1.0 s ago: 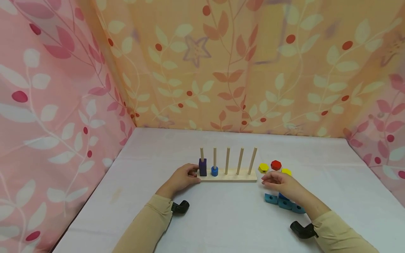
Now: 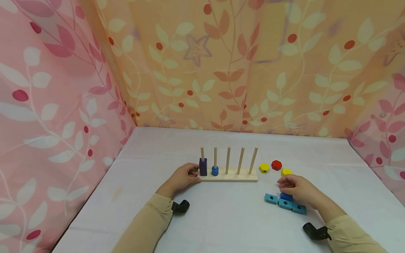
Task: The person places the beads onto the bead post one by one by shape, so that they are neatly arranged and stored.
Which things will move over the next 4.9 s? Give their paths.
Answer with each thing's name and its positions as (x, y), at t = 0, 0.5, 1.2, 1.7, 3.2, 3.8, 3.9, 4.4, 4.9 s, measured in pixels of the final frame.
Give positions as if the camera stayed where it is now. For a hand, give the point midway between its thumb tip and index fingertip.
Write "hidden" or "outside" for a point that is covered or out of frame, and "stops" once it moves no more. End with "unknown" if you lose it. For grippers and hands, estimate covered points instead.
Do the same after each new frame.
blue cylindrical bead: (286, 196) (287, 194) (289, 188) (283, 172) (233, 142) (217, 143) (217, 143) (216, 145) (216, 149)
right hand: (279, 188) (285, 196) (285, 193) (279, 175) (230, 145) (215, 145) (214, 146) (213, 148) (217, 146)

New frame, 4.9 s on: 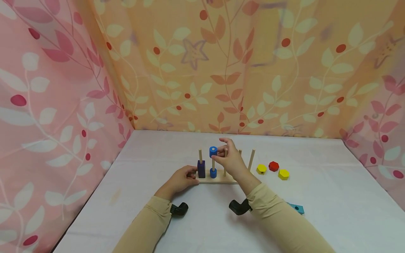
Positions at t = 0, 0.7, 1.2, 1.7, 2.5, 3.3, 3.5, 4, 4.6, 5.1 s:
blue cylindrical bead: (213, 151) (213, 163) (213, 167) stops
teal block bead: (270, 199) (270, 199) (270, 199) (270, 199) (270, 199) (269, 199) (270, 200) (268, 201) (264, 176) (253, 155)
right hand: (215, 148) (213, 165) (214, 169) (220, 168) (254, 180) (267, 203) (268, 204) (268, 203) (264, 177) (252, 157)

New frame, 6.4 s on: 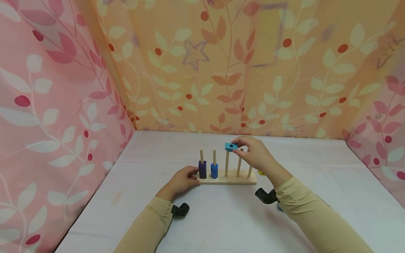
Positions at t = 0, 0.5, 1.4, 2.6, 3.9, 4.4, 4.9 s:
teal block bead: (231, 147) (228, 148) (227, 153) (226, 172) stops
right hand: (231, 148) (228, 149) (231, 149) (230, 173) (269, 179) (287, 200) (285, 210)

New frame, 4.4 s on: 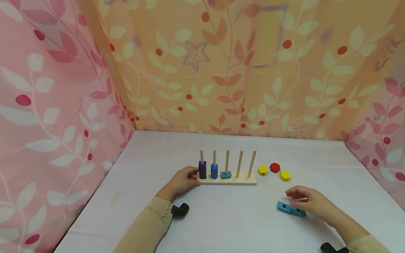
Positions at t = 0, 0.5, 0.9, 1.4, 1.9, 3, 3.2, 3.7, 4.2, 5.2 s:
teal block bead: (284, 207) (284, 207) (282, 206) (280, 192) (267, 166) (242, 161) (240, 161) (234, 156) (231, 147) (227, 154)
right hand: (287, 200) (285, 210) (286, 209) (282, 193) (270, 167) (245, 162) (242, 162) (236, 156) (233, 147) (230, 153)

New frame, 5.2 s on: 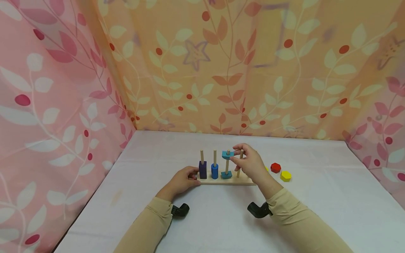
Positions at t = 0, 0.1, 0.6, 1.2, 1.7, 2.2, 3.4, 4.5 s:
teal block bead: (228, 155) (228, 154) (230, 141) (228, 146) (228, 152) (227, 166) (226, 171) (226, 171)
right hand: (231, 153) (231, 153) (233, 143) (231, 147) (231, 151) (230, 165) (245, 169) (297, 215)

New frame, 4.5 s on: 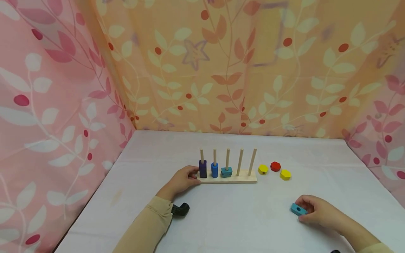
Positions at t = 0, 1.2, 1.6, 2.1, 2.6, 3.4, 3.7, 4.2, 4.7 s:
teal block bead: (299, 210) (256, 153) (238, 145) (228, 147) (228, 152) (226, 167) stops
right hand: (297, 213) (255, 155) (238, 146) (229, 147) (230, 151) (230, 167) (230, 168) (242, 165) (273, 161)

